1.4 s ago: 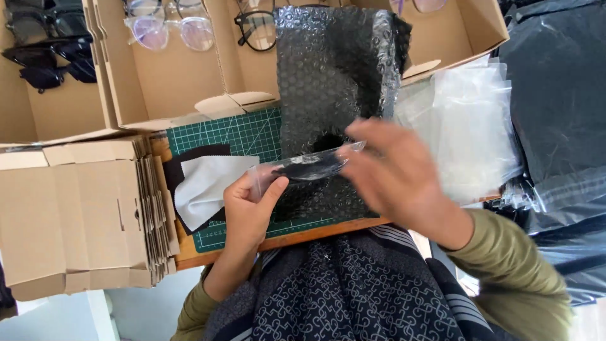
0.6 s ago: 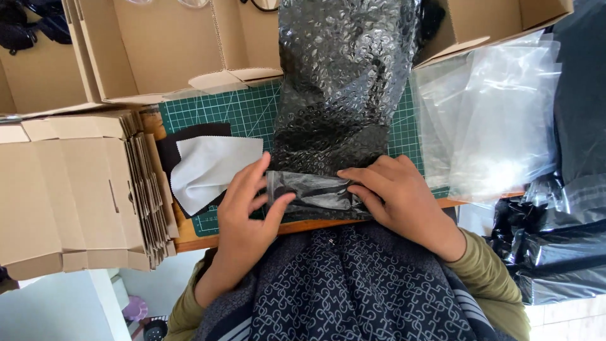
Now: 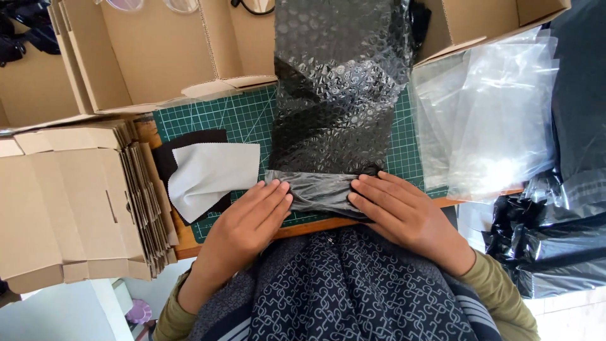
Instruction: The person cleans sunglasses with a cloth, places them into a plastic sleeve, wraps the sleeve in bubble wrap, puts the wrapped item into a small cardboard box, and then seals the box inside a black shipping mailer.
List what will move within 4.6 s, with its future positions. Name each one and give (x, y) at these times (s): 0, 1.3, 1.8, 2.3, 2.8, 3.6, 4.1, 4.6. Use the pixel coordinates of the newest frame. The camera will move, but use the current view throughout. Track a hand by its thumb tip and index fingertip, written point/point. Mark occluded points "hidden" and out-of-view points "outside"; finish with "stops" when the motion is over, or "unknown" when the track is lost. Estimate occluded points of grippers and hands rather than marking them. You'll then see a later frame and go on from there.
black bubble wrap sheet: (336, 106) (339, 124) (324, 141) (319, 144) (314, 152) (308, 169) (308, 171) (307, 164)
left hand: (291, 212)/(295, 198) (311, 201)/(323, 181) (305, 207)/(305, 178) (306, 178)/(299, 164) (308, 208)/(302, 172) (304, 195)/(297, 178) (304, 190)/(278, 156) (312, 192)/(282, 144)
right hand: (358, 214)/(349, 197) (383, 187)/(359, 181) (377, 183)/(370, 164) (374, 162)/(374, 152) (353, 187)/(345, 174) (348, 178)/(337, 175) (344, 178)/(338, 166) (337, 176)/(333, 172)

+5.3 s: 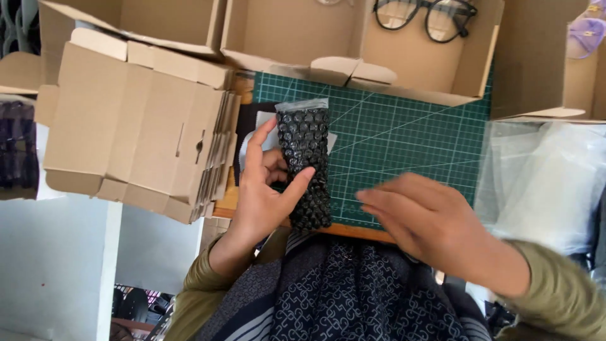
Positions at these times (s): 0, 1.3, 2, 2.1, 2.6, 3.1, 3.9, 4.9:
black bubble wrap sheet: (305, 166) (281, 192) (298, 187) (298, 191) (303, 166) (307, 141) stops
small folding cardboard box: (134, 128) (147, 139) (134, 143) (135, 136) (342, 153) (396, 170) (394, 167) (390, 171)
left hand: (308, 172)/(273, 121) (277, 151)/(261, 176) (292, 158)/(273, 140) (290, 162)/(266, 141) (289, 199)/(228, 147) (351, 228)/(360, 175) (361, 201)/(365, 192) (362, 260)/(388, 183)
right hand: (369, 215)/(359, 196) (189, 130)/(218, 140) (160, 145)/(161, 137) (164, 152)/(163, 142) (420, 260)/(413, 247) (441, 243)/(443, 241) (455, 260)/(466, 193) (424, 234)/(461, 178)

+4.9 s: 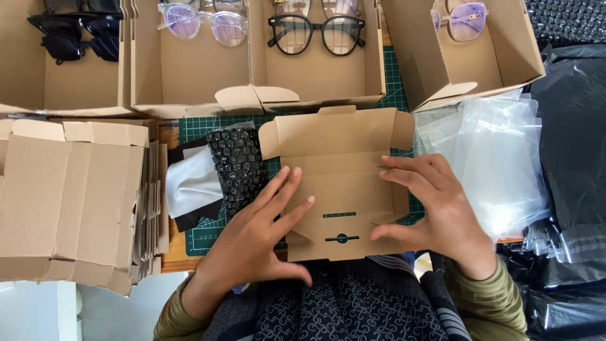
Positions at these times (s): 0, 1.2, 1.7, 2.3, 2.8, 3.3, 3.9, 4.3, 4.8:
black bubble wrap sheet: (238, 170) (238, 170) (238, 170) (236, 186) (246, 188) (321, 203) (329, 200) (329, 201) (337, 196)
small folding cardboard box: (337, 185) (336, 176) (339, 178) (336, 170) (332, 171) (317, 171) (328, 175) stops
left hand: (315, 283)/(315, 197) (319, 234)/(299, 227) (310, 229)/(292, 230) (314, 233)/(323, 222) (315, 240)/(319, 226) (313, 235)/(316, 224) (313, 230)/(300, 205) (312, 228)/(303, 197) (310, 237)/(299, 191)
right hand: (368, 240)/(383, 175) (373, 218)/(380, 213) (389, 204)/(395, 177) (226, 209)/(226, 212) (213, 200)/(236, 207) (321, 199)/(287, 183) (321, 224)/(318, 191) (345, 214)/(352, 187) (372, 187)/(383, 166)

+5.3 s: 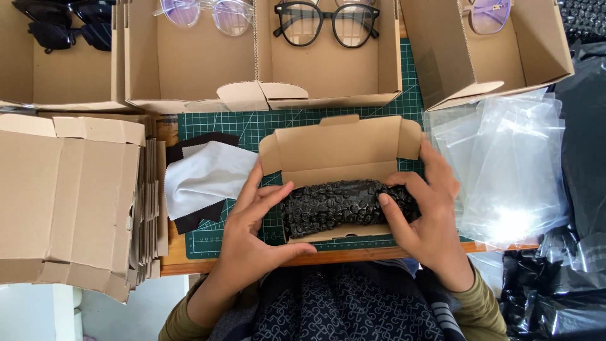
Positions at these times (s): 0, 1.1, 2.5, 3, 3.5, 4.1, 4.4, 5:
small folding cardboard box: (343, 180) (351, 197) (412, 269) (548, 313) (559, 316) (552, 308) (564, 314) (565, 263)
black plastic shipping mailer: (585, 147) (585, 147) (585, 147) (585, 147) (585, 147) (605, 156) outside (473, 248)
left hand: (314, 249)/(294, 186) (310, 225)/(295, 198) (370, 293)/(388, 287) (513, 297)/(586, 282) outside/(584, 216) outside outside outside/(507, 335)
right hand: (385, 195)/(387, 185) (395, 227)/(403, 185) (432, 299)/(424, 229) (542, 339)/(564, 285) (565, 335)/(567, 291) (553, 323)/(560, 284) (565, 337)/(564, 290) (552, 321)/(553, 276)

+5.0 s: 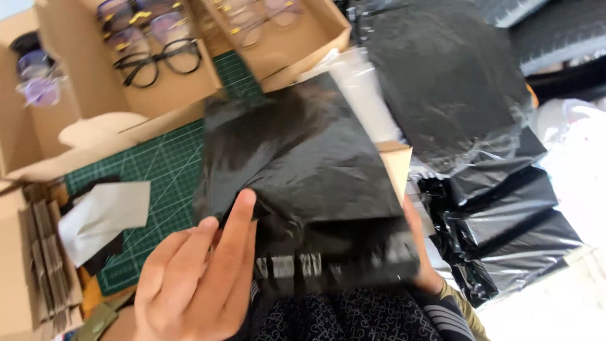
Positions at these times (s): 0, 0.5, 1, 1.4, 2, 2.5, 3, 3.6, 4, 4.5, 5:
small folding cardboard box: (396, 170) (402, 253) (343, 263) (324, 254) hidden hidden hidden hidden hidden hidden hidden
black plastic shipping mailer: (303, 185) (264, 175) (257, 174) (267, 166) (241, 182) (219, 218) (222, 221) (224, 218) (226, 217) (222, 211) (223, 207)
left hand: (230, 228)/(254, 226) (252, 235)/(251, 227) (274, 269)/(262, 249) (285, 248)/(283, 243) (287, 284)/(308, 269) (258, 259)/(230, 205) (251, 251)/(225, 199) (254, 261)/(214, 198) (194, 260)/(171, 221) (236, 273)/(174, 211) (153, 269)/(174, 220)
right hand: (397, 221)/(401, 186) (425, 285)/(414, 234) (342, 251)/(338, 217) (322, 243)/(327, 216) (304, 236)/(304, 222) (248, 229)/(247, 211) (277, 218)/(239, 218) (262, 210)/(250, 204) (245, 201)/(239, 200) (255, 257)/(262, 217) (220, 241)/(186, 234)

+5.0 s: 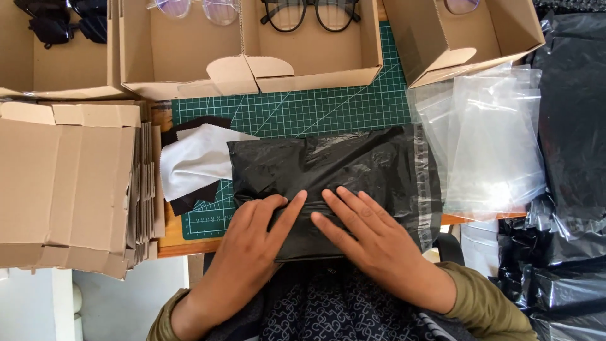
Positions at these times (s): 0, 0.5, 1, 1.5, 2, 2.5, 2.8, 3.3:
black plastic shipping mailer: (333, 191) (324, 185) (324, 172) (328, 167) (346, 160) (353, 192) (370, 186) (422, 189)
left hand: (258, 234)/(303, 196) (280, 246)/(264, 183) (266, 178)/(246, 140) (276, 170)/(266, 129) (307, 206)/(295, 143) (330, 228)/(320, 176) (347, 217)/(329, 172) (382, 241)/(370, 192)
right hand: (341, 233)/(314, 215) (372, 222)/(358, 179) (375, 167)/(371, 165) (369, 166)/(378, 151) (392, 195)/(373, 163) (393, 203)/(429, 169) (386, 238)/(478, 178) (371, 231)/(368, 189)

